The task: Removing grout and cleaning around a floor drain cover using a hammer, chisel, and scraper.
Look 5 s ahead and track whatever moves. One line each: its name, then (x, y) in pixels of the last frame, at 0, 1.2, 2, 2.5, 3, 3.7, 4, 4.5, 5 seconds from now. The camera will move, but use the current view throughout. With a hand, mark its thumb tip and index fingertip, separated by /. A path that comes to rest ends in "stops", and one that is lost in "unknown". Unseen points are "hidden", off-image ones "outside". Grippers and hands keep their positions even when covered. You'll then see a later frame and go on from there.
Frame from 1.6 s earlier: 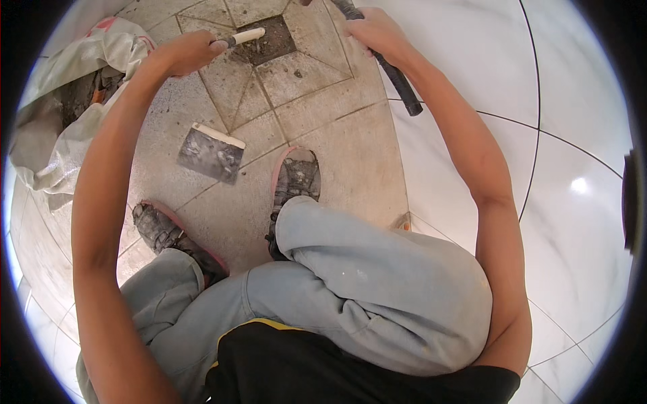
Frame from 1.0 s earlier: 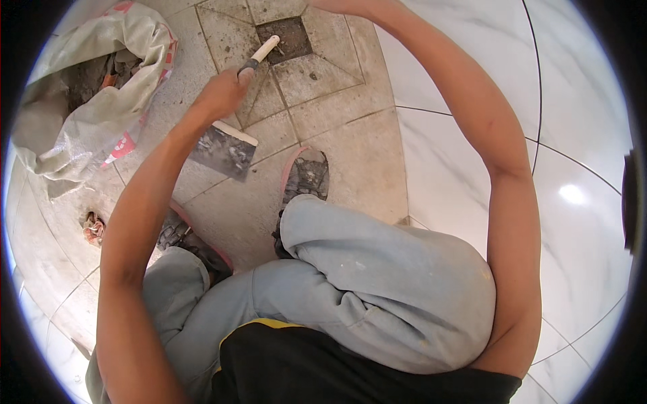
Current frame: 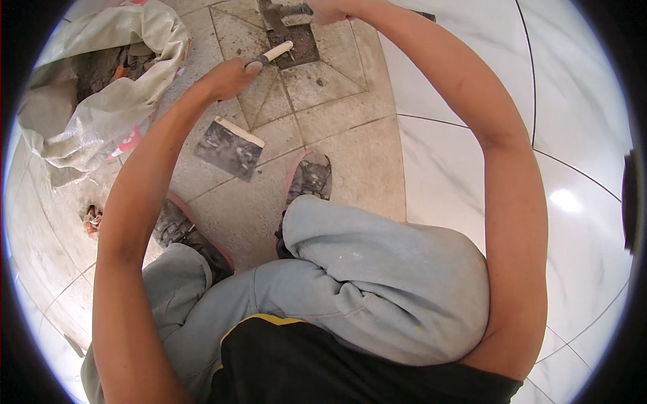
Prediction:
claw hammer with black handle: (329, 9) (328, 8) (327, 9) (322, 6) (320, 3) (315, 1) (331, 9) (354, 23) (338, 152)
chisel with white and black handle: (264, 59) (263, 62) (276, 55) (274, 58) (271, 61) (269, 60) (275, 60) (276, 52) (289, 42)
left hand: (262, 64)/(249, 71) (261, 69)/(245, 77) (274, 63)/(258, 74) (270, 65)/(255, 78) (269, 67)/(253, 77) (266, 69)/(251, 74) (272, 68)/(257, 72) (270, 56)/(255, 55) (282, 47)/(267, 43)
right hand: (316, 14)/(315, 12) (314, 15)/(314, 11) (330, 11)/(330, 8) (317, 7)/(316, 3) (325, 7)/(326, 4) (321, 8)/(322, 4) (333, 20)/(334, 14) (352, 28)/(354, 24) (320, 146)/(324, 150)

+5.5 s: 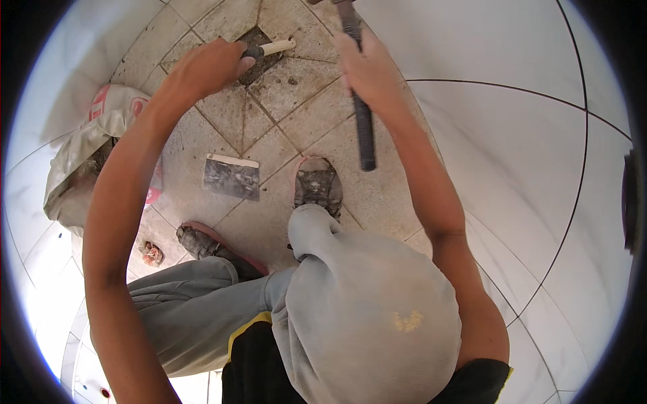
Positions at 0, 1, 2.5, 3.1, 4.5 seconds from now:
claw hammer with black handle: (357, 61) (358, 48) (339, 57) (362, 52) (351, 64)
chisel with white and black handle: (261, 50) (253, 48) (260, 66) (261, 54) (255, 53)
left hand: (248, 61)/(234, 58) (243, 61)/(228, 63) (249, 80)/(238, 77) (248, 61)/(235, 59) (240, 62)/(226, 60)
right hand: (337, 39)/(342, 56) (318, 15)/(332, 34) (304, 46)/(324, 41) (336, 36)/(345, 51) (326, 44)/(333, 60)

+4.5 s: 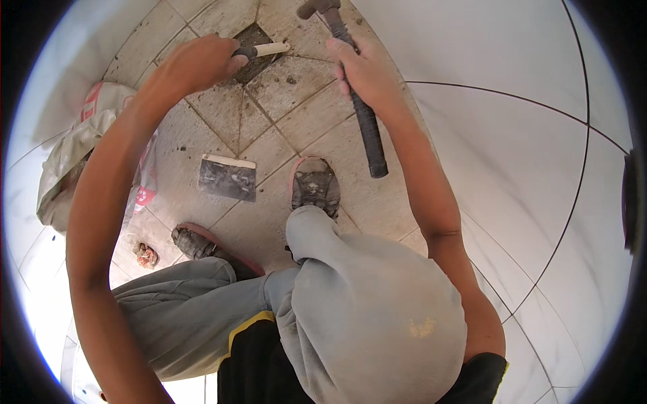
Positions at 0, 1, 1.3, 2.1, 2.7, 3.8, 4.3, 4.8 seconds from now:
claw hammer with black handle: (353, 66) (350, 60) (346, 59) (345, 73) (344, 68) (322, 86) (339, 58) (328, 66)
chisel with white and black handle: (254, 52) (253, 49) (248, 54) (248, 54) (242, 64) (237, 66) (241, 65) (234, 72)
left hand: (238, 60)/(224, 58) (239, 51)/(224, 49) (238, 58)/(223, 56) (232, 60)/(218, 58) (225, 74)/(215, 69) (225, 78)/(211, 76) (224, 73)/(217, 73) (222, 65)/(228, 61)
right hand: (328, 45)/(334, 61) (320, 43)/(326, 56) (319, 43)/(326, 57) (325, 48)/(330, 65) (315, 55)/(319, 68) (303, 65)/(314, 77) (312, 49)/(325, 58) (302, 54)/(315, 64)

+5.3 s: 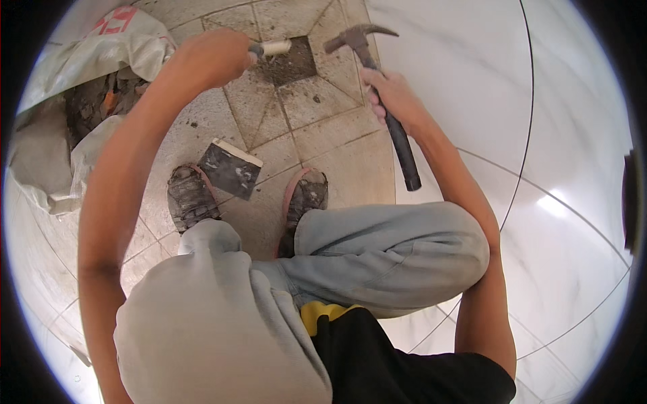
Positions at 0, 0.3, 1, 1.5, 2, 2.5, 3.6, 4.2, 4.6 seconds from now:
claw hammer with black handle: (381, 93) (391, 96) (370, 76) (345, 54) (348, 38) (351, 33) (353, 45) (341, 69) (348, 46)
chisel with white and black handle: (263, 49) (263, 70) (266, 78) (272, 87) (271, 86) (270, 88) (260, 88) (262, 89) (270, 86)
left hand: (254, 60)/(240, 59) (253, 77)/(236, 83) (256, 97)/(247, 85) (262, 105)/(256, 93) (262, 105)/(256, 89) (261, 107)/(256, 92) (248, 106)/(243, 94) (251, 106)/(245, 95) (259, 102)/(253, 90)
right hand: (361, 75)/(367, 90) (372, 70)/(374, 84) (346, 67)/(359, 73) (320, 41)/(334, 37) (323, 37)/(334, 30) (322, 39)/(334, 36) (323, 42)/(333, 39) (313, 58)/(327, 56) (322, 42)/(336, 42)

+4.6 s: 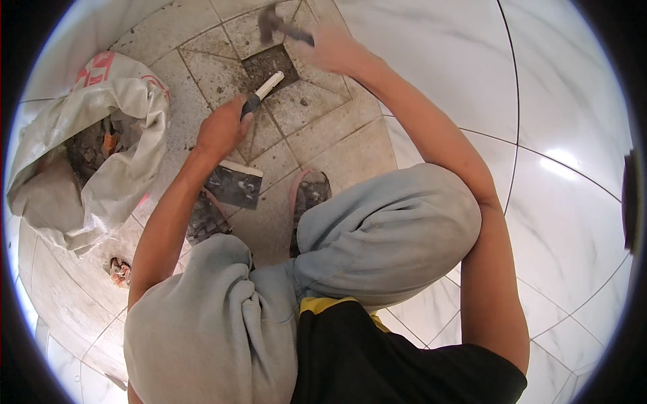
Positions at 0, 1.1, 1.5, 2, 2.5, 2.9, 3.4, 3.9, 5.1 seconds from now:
claw hammer with black handle: (323, 44) (370, 170) (366, 169) (365, 169) (363, 167) (364, 168) (364, 167) (364, 167) (370, 175)
chisel with white and black handle: (257, 97) (258, 84) (246, 75) (244, 68) (259, 67) (250, 61) (236, 60) (241, 52) (221, 46)
left hand: (249, 115)/(242, 104) (242, 101)/(239, 87) (226, 86)/(232, 73) (229, 69)/(233, 60) (235, 64)/(249, 55) (231, 56)/(246, 50) (218, 55)/(234, 47) (222, 51)/(234, 43) (203, 46)/(194, 53)
right hand: (296, 46)/(311, 42) (351, 164)/(362, 159) (344, 162)/(355, 159) (344, 161)/(358, 158) (346, 160)/(357, 157) (346, 160)/(358, 157) (346, 160)/(358, 157) (346, 159)/(357, 157) (349, 77)/(354, 71)

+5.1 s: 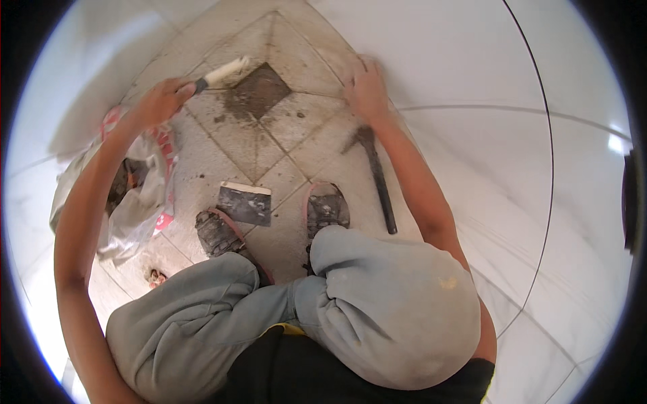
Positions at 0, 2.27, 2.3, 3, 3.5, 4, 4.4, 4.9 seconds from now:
chisel with white and black handle: (205, 82) (200, 237) stops
left hand: (190, 86)/(189, 92) (227, 107)/(236, 88) (228, 102)/(237, 84) (216, 109)/(223, 91) (245, 108)/(249, 99) (248, 112)/(254, 102) (267, 105)/(276, 84) (279, 115)/(286, 103)
right hand: (347, 77)/(353, 70) (258, 96)/(255, 84) (261, 94)/(257, 81) (257, 102)/(245, 90) (274, 101)/(265, 93) (280, 103)/(275, 96) (309, 95)/(299, 90) (327, 107)/(316, 105)

